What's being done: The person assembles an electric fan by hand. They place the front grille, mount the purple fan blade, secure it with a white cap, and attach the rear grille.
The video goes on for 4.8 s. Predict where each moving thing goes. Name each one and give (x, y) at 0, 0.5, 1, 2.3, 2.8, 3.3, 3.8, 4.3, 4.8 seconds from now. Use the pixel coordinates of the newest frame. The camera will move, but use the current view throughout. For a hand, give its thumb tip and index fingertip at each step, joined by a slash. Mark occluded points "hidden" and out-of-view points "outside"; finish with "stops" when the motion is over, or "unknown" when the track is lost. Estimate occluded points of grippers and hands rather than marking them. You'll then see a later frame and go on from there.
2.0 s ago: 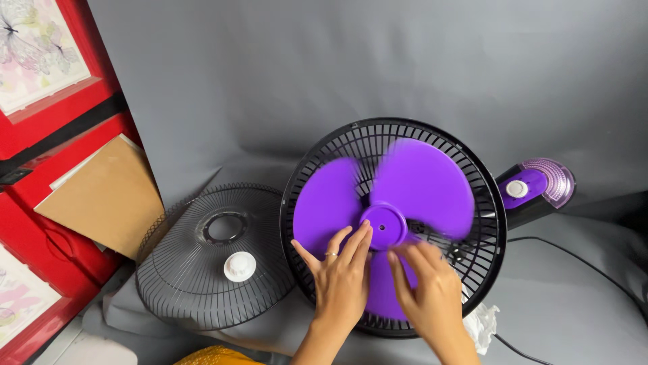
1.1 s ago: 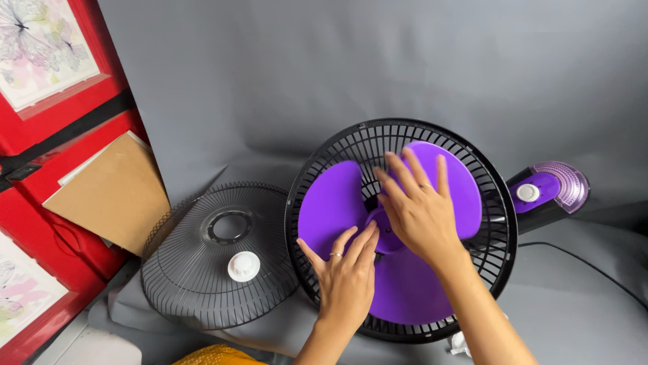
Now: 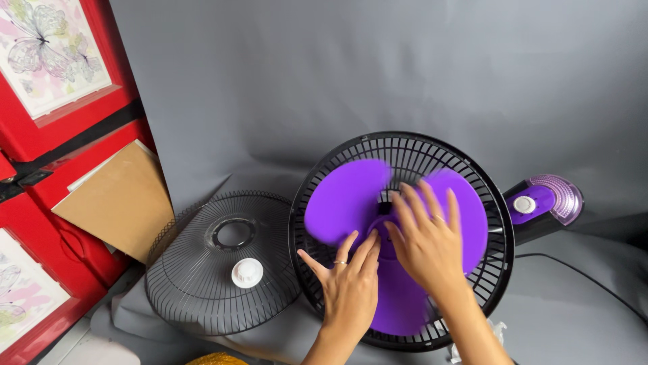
left hand: (374, 268)/(376, 241) (371, 268)/(372, 241) (372, 271)/(371, 243) (370, 270)/(371, 242) (374, 270)/(370, 239) (374, 269)/(371, 243) (374, 269)/(373, 242) (367, 281)/(369, 253) (307, 284)/(302, 251)
right hand: (396, 226)/(403, 204) (402, 269)/(417, 297) (407, 246)/(407, 232) (398, 247)/(404, 230) (400, 277)/(397, 287) (386, 216)/(376, 184) (420, 266)/(439, 278) (383, 267)/(387, 240) (322, 276)/(318, 259)

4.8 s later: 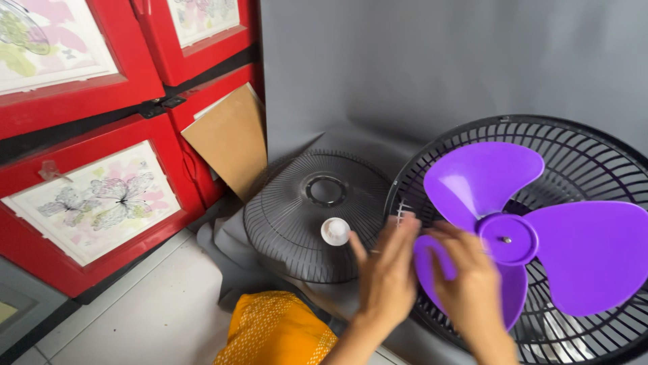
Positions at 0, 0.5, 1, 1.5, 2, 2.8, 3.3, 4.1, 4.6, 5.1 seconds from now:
purple three-blade fan propeller: (505, 239) (505, 239) (505, 239) (525, 240) (526, 240) (528, 237) (533, 235) (519, 237) stops
round white screw cap: (335, 231) (337, 232) (514, 241) (600, 263) (520, 246) (506, 244) (508, 238) stops
left hand: (408, 258)/(412, 225) (325, 238)/(324, 215) (412, 261)/(415, 235) (507, 264)/(512, 231) (512, 261)/(529, 224) (500, 265)/(516, 221) (503, 251)/(515, 223) (520, 254)/(514, 226) (528, 254)/(521, 230) (529, 256)/(511, 228)
right hand: (430, 256)/(430, 237) (339, 241)/(336, 221) (505, 251)/(533, 234) (589, 269)/(631, 259) (529, 261)/(557, 243) (520, 257)/(533, 226) (511, 250)/(538, 227) (523, 266)/(546, 246) (513, 271)/(538, 253) (513, 272)/(538, 254)

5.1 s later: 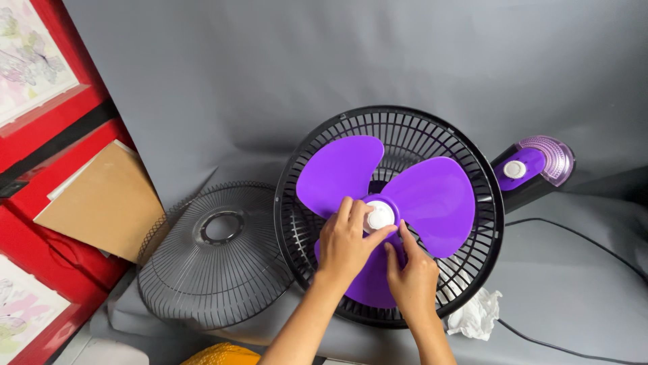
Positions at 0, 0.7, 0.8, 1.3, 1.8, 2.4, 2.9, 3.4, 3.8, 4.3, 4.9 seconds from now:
left hand: (391, 229)/(371, 210) (382, 233)/(386, 207) (380, 233)/(387, 210) (379, 232)/(380, 210) (386, 230)/(380, 211) (392, 229)/(377, 209) (391, 228)/(372, 210) (390, 229)/(371, 211) (391, 228)/(377, 211) (383, 232)/(386, 213) (386, 229)/(385, 210)

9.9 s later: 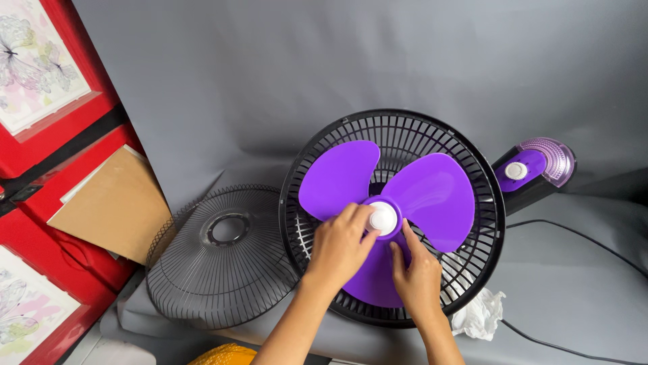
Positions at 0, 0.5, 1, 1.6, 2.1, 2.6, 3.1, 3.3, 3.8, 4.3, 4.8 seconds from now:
left hand: (380, 232)/(373, 213) (384, 236)/(367, 224) (383, 231)/(375, 209) (378, 231)/(369, 220) (387, 232)/(376, 210) (388, 230)/(384, 207) (387, 234)/(369, 225) (386, 237)/(377, 217) (387, 231)/(387, 207) (381, 232)/(383, 209) (384, 231)/(392, 213)

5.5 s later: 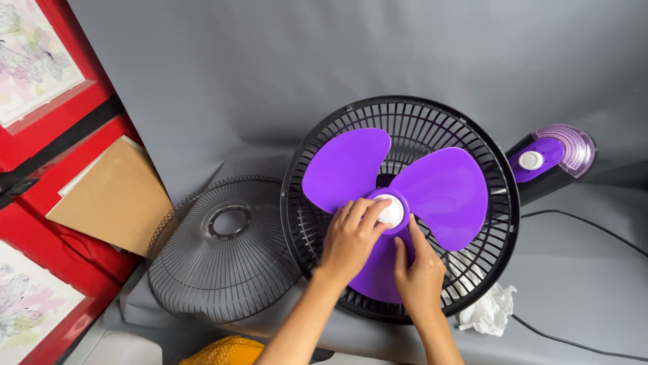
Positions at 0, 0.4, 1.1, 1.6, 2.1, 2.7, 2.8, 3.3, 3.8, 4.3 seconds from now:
left hand: (387, 226)/(386, 202) (394, 234)/(372, 199) (388, 239)/(376, 189) (388, 238)/(374, 188) (394, 233)/(376, 188) (395, 237)/(377, 186) (394, 234)/(384, 190) (389, 227)/(393, 205) stops
right hand: (399, 241)/(412, 217) (398, 238)/(413, 212) (391, 232)/(381, 214) (387, 229)/(382, 209) (381, 231)/(379, 214) (390, 228)/(381, 207) (397, 219)/(389, 191) (409, 203)/(396, 183) (421, 229)/(415, 202) (419, 246)/(425, 222)

